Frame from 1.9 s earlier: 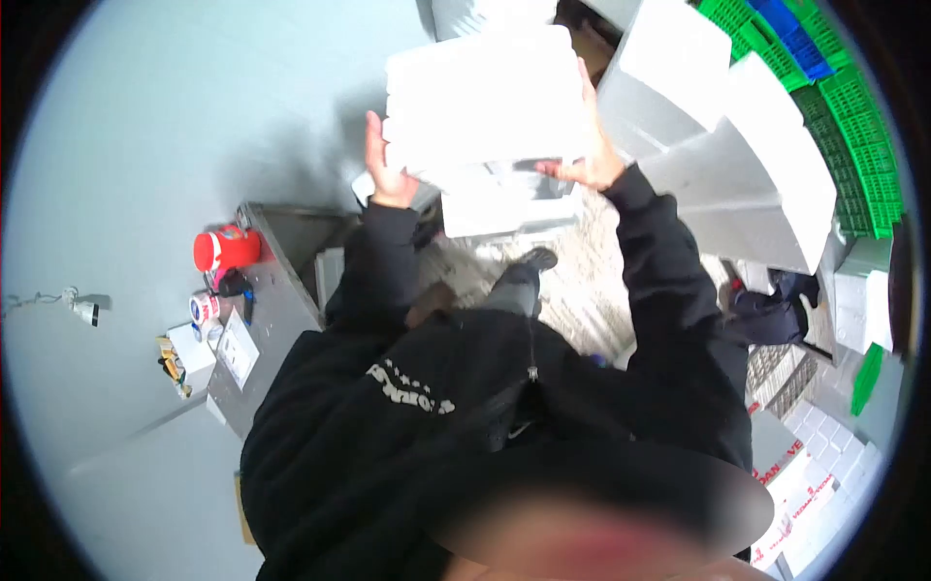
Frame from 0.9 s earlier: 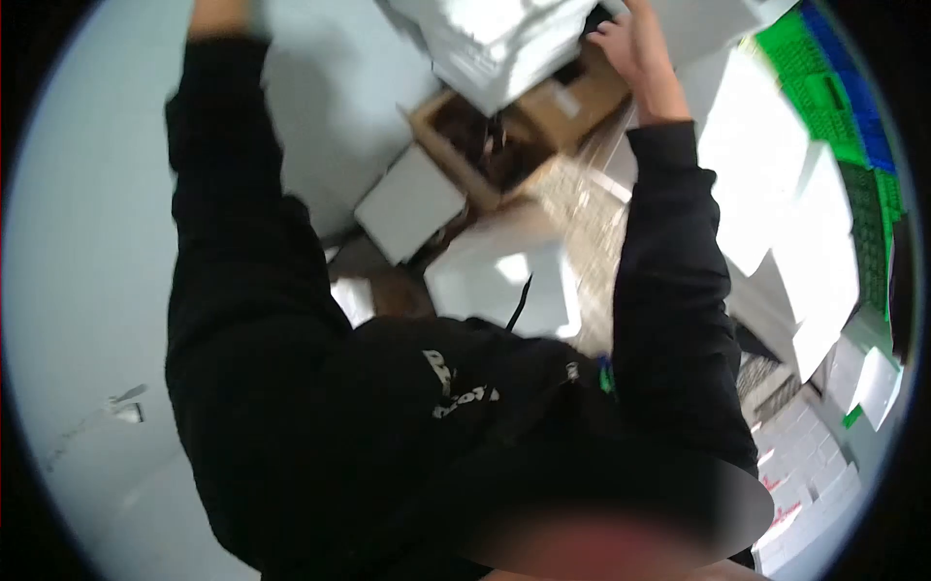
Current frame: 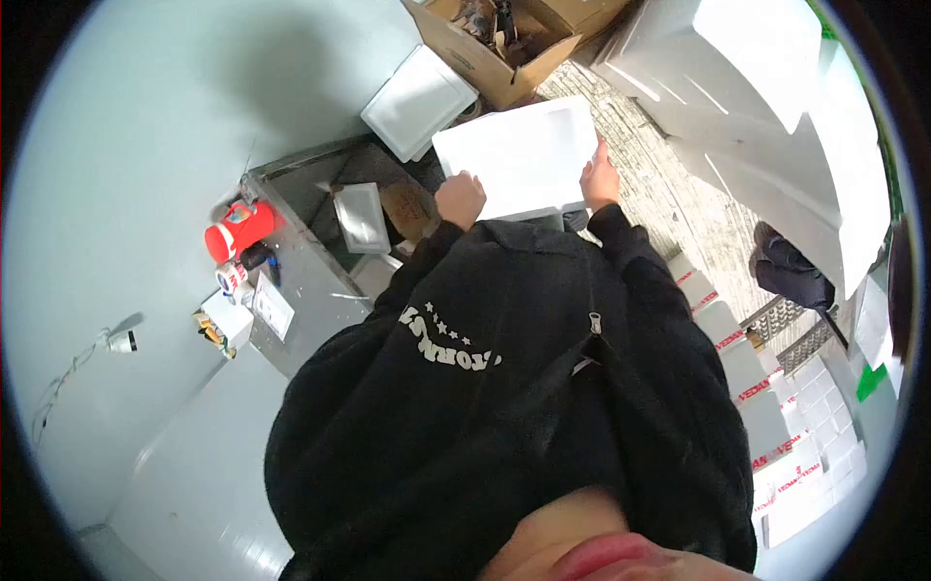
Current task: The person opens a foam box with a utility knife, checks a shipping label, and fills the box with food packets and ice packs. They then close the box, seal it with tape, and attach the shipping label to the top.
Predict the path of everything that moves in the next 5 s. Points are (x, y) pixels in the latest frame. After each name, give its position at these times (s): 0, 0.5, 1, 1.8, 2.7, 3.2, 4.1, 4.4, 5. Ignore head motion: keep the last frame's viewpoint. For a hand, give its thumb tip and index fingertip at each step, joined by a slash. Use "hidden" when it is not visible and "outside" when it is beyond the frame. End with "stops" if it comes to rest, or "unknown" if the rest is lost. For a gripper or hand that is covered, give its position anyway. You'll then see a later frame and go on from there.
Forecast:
white foam box: (516, 160) (530, 196) (543, 187) (825, 355) (705, 383) (522, 450) (338, 396) (360, 513) (360, 513)
strip of clear tape: (454, 163) (398, 171) (381, 175) hidden hidden hidden hidden hidden hidden
white shipping label: hidden hidden hidden hidden hidden (279, 422) (274, 308) (253, 376) (350, 495)
left hand: (482, 178)/(465, 185) (316, 139)/(321, 139) (429, 176)/(436, 176) (485, 200)/(473, 196) (719, 316)/(719, 298) (581, 464)/(577, 462) (376, 425)/(382, 424) (346, 470)/(343, 470) (380, 509)/(373, 503)
right hand: (591, 165)/(599, 134) (601, 187)/(605, 157) (618, 196)/(629, 172) (767, 366)/(774, 355) (660, 418)/(668, 424) (366, 411)/(365, 404) (266, 301)/(260, 294) (238, 393)/(222, 388) (301, 475)/(338, 489)

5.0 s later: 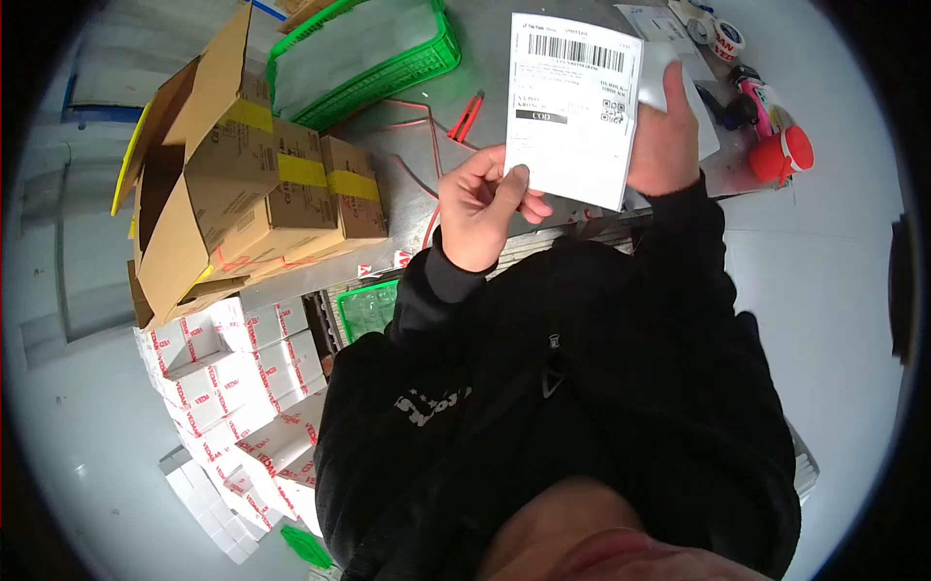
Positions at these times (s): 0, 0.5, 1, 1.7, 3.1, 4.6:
white foam box: (684, 109) (684, 109) (684, 109) (684, 109) (606, 104) hidden
white shipping label: (572, 110) (541, 133) (530, 125) (533, 110) (462, 107) hidden
left hand: (521, 168)/(534, 155) (492, 218)/(505, 204) (487, 215)/(498, 202) (497, 203)/(507, 195) (467, 191)/(465, 183) (101, 333)/(103, 329)
right hand: (675, 69)/(579, 77) (568, 36)/(523, 17) (552, 25)/(503, 4) (555, 23)/(510, 6) (615, 179)/(591, 149) (208, 196)/(209, 182)

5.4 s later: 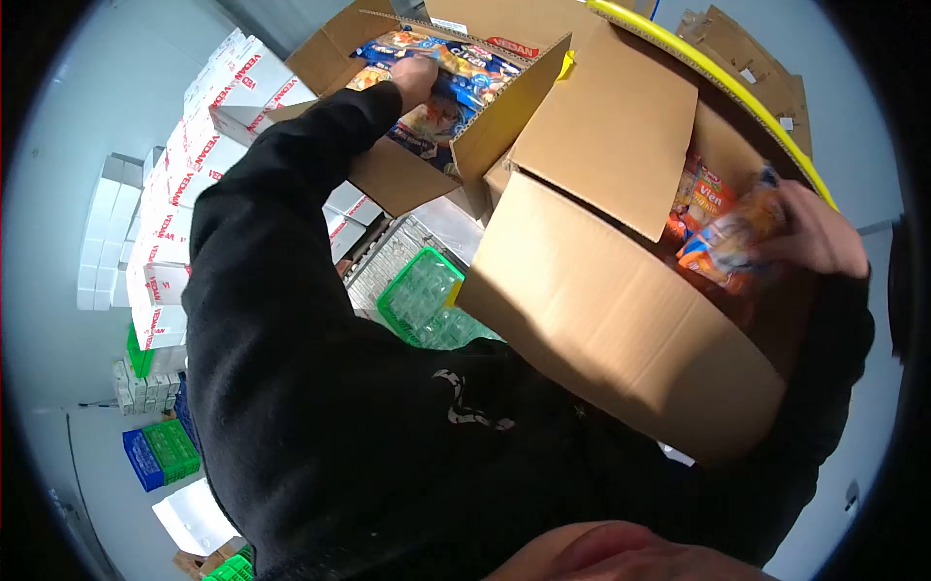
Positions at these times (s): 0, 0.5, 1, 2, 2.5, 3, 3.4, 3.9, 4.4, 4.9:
orange food packet: (735, 232) hidden (778, 454) hidden hidden hidden (780, 438) stops
blue food packet: (429, 61) (317, 21) (260, 65) (802, 476) (757, 515) (778, 499) (759, 504) (786, 462) (747, 446) (764, 453)
blue food packet: hidden hidden hidden hidden (789, 464) (825, 509) (833, 489) (803, 456) (759, 436) (773, 443)
blue food packet: hidden hidden hidden hidden (434, 76) outside hidden (819, 447) (768, 428) (780, 431)
left hand: (424, 88)/(427, 74) (306, 25)/(303, 23) unknown

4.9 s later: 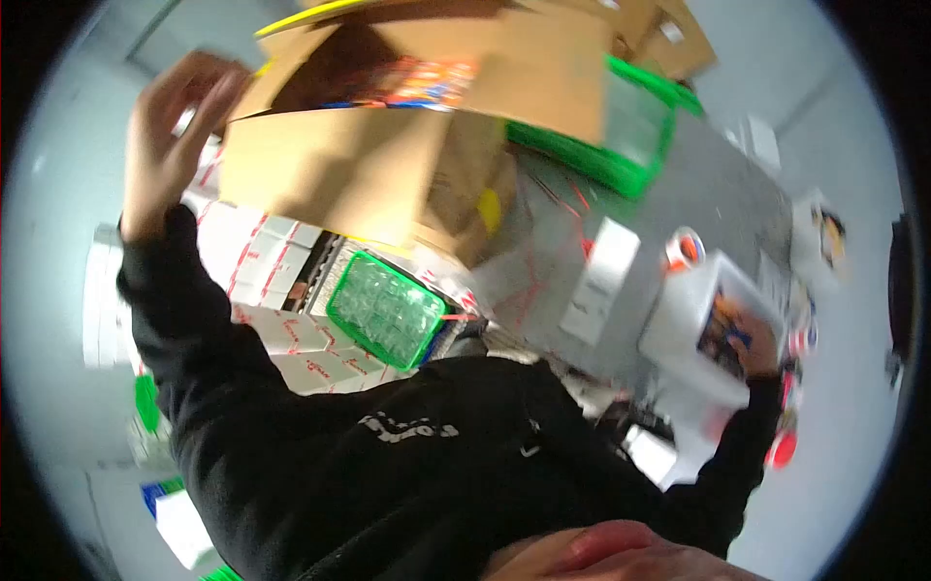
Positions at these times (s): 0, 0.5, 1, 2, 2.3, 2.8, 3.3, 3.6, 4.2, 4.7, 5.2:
blue food packet: (732, 312) hidden hidden (736, 332) (736, 332) (736, 332) (736, 332) (736, 332) (736, 332) (736, 332) hidden
orange food packet: hidden hidden (343, 38) outside outside (716, 372) (719, 362) (715, 365) (709, 365) (709, 365) hidden
large open cardboard box with yellow tape: (400, 116) (333, 103) (407, 110) (410, 93) (401, 64) stops
left hand: (233, 83)/(236, 79) (297, 6)/(299, 7) (324, 51)/(317, 61) outside (119, 61)/(119, 40) (715, 370)/(731, 347) (716, 362)/(711, 357) (718, 365)/(722, 360) (735, 349)/(735, 342) (737, 304)/(735, 326) (741, 392)/(745, 371)
right hand: (734, 339)/(737, 318) (310, 148)/(325, 78) (391, 173)/(404, 141) (359, 160)/(355, 101) (420, 248)/(490, 122) (756, 408)/(776, 386) (744, 373)/(743, 370) (730, 354)/(730, 351) (733, 369)/(736, 368) (767, 363)/(787, 345) (777, 371)/(791, 359)

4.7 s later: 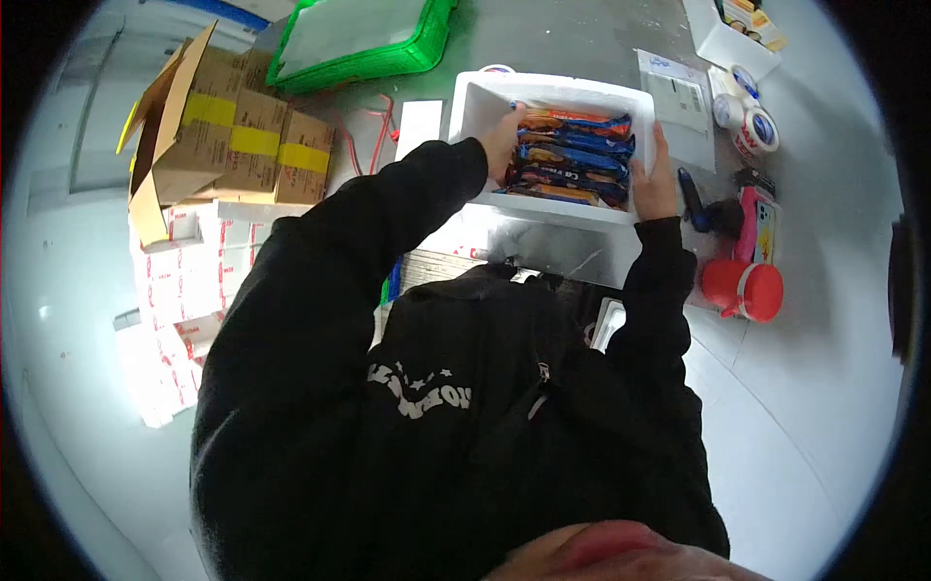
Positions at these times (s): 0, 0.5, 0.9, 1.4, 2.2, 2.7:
clear ice packs: hidden hidden hidden (353, 270) (345, 263) (288, 295)
left hand: (528, 103)/(558, 131) (447, 204)/(445, 175) (321, 296)/(330, 293) (352, 270)/(358, 274) (346, 266)/(351, 268) (292, 294)/(294, 300)
right hand: (637, 160)/(659, 123) (658, 166)/(685, 142) (346, 210)/(362, 196) (378, 280)/(383, 278) (365, 287)/(374, 289) (318, 272)/(333, 271)

